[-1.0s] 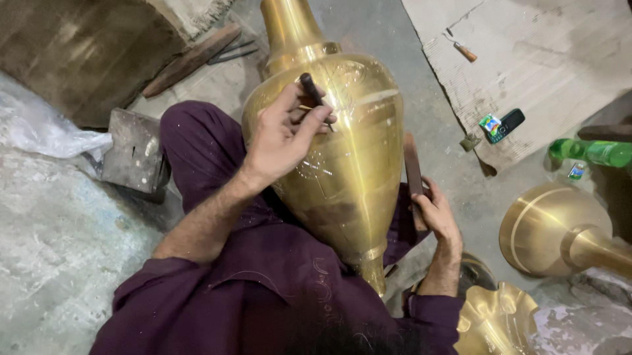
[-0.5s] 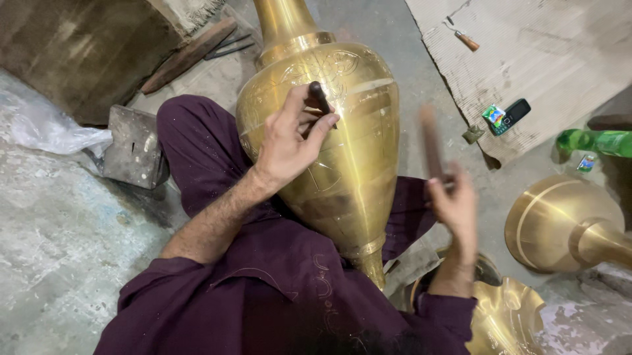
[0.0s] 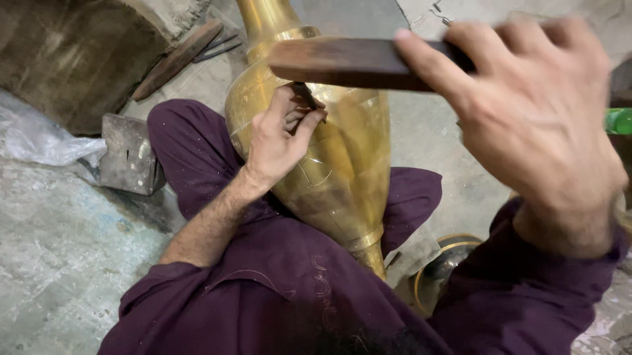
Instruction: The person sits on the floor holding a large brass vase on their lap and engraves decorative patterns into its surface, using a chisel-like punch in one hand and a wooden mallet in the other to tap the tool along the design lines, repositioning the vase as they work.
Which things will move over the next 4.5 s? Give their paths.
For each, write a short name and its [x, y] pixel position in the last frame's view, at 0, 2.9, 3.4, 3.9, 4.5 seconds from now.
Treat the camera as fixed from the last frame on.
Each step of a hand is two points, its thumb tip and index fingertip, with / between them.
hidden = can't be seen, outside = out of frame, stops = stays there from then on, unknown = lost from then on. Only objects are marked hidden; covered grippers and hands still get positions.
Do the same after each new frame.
large engraved brass vase: [314, 136] [299, 147] [318, 133] [302, 142] [307, 143]
dark metal chisel punch: [309, 101] [218, 106] [284, 94] [312, 99] [314, 95]
flat wooden mallet stick: [415, 67] [371, 218] [411, 183] [458, 142] [389, 67]
left hand: [317, 111]/[303, 90] [236, 117]/[217, 99] [294, 112]/[284, 90] [321, 112]/[308, 89] [322, 113]/[311, 93]

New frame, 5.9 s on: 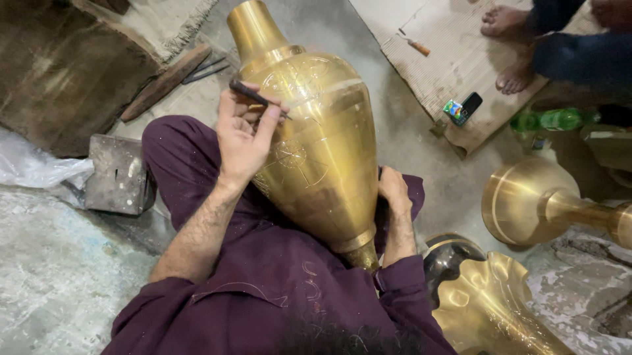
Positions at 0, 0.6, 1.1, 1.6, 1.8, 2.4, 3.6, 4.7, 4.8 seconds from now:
dark metal chisel punch: [258, 98] [256, 95] [308, 92] [305, 95] [309, 97] [316, 98] [321, 94] [307, 94] [306, 94]
flat wooden mallet stick: hidden hidden [397, 153] [399, 99] [408, 79] outside [412, 0] [423, 139] [423, 139]
left hand: [274, 110]/[256, 89] [272, 108]/[254, 85] [319, 108]/[311, 84] [316, 109]/[303, 79] [320, 109]/[305, 83] [325, 109]/[312, 84] [328, 105]/[315, 79] [317, 109]/[304, 80] [317, 109]/[303, 81]
right hand: [369, 172]/[379, 172] [364, 162]/[369, 150] [388, 153]/[401, 133] [403, 123]/[392, 82] [405, 95]/[388, 60] [409, 18]/outside [394, 23]/outside outside outside

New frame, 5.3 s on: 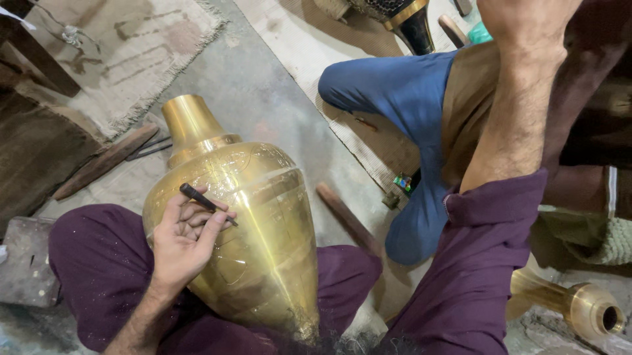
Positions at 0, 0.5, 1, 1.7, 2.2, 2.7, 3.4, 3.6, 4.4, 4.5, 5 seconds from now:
dark metal chisel punch: [207, 203] [207, 203] [206, 205] [207, 204] [206, 203] [205, 206] [204, 206] [204, 206] [205, 205] [206, 206] [210, 217]
flat wooden mallet stick: [349, 220] [349, 220] [361, 193] [352, 214] stops
left hand: [218, 217]/[204, 189] [218, 217]/[203, 188] [217, 218]/[204, 191] [219, 218]/[202, 190] [218, 217]/[201, 190] [218, 219]/[201, 190] [217, 220]/[200, 191] [217, 219]/[200, 190] [216, 219]/[201, 190] [217, 219]/[202, 191] [219, 230]/[210, 205]

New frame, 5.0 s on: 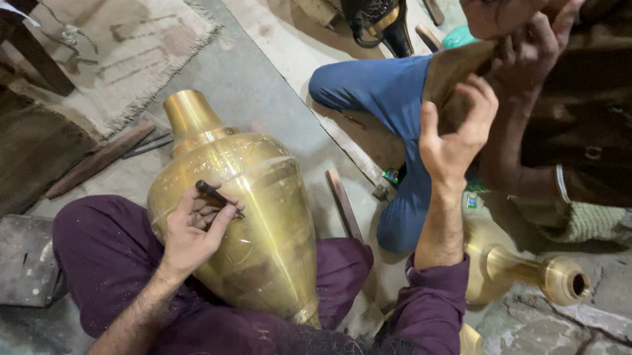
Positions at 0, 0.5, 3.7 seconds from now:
dark metal chisel punch: [219, 198] [205, 211] [208, 219]
left hand: [228, 211]/[220, 187] [217, 224]/[206, 200] [219, 231]/[208, 209]
right hand: [429, 103]/[461, 83] outside unknown

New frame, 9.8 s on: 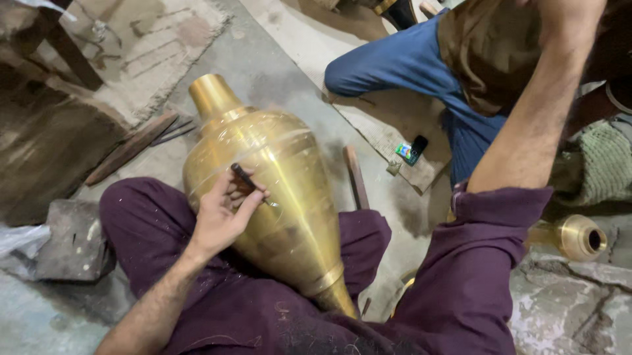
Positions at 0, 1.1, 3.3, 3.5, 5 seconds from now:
dark metal chisel punch: [249, 182] [227, 157] [263, 154] [261, 151] [276, 150]
flat wooden mallet stick: [357, 183] [392, 143] [284, 115] hidden [317, 113]
left hand: [256, 196]/[251, 174] [236, 171]/[230, 150] [266, 161]/[251, 137] [268, 162]/[253, 139] [278, 164]/[272, 139]
right hand: [481, 20]/[485, 0] [356, 179]/[365, 172] [310, 116]/[306, 102] unknown

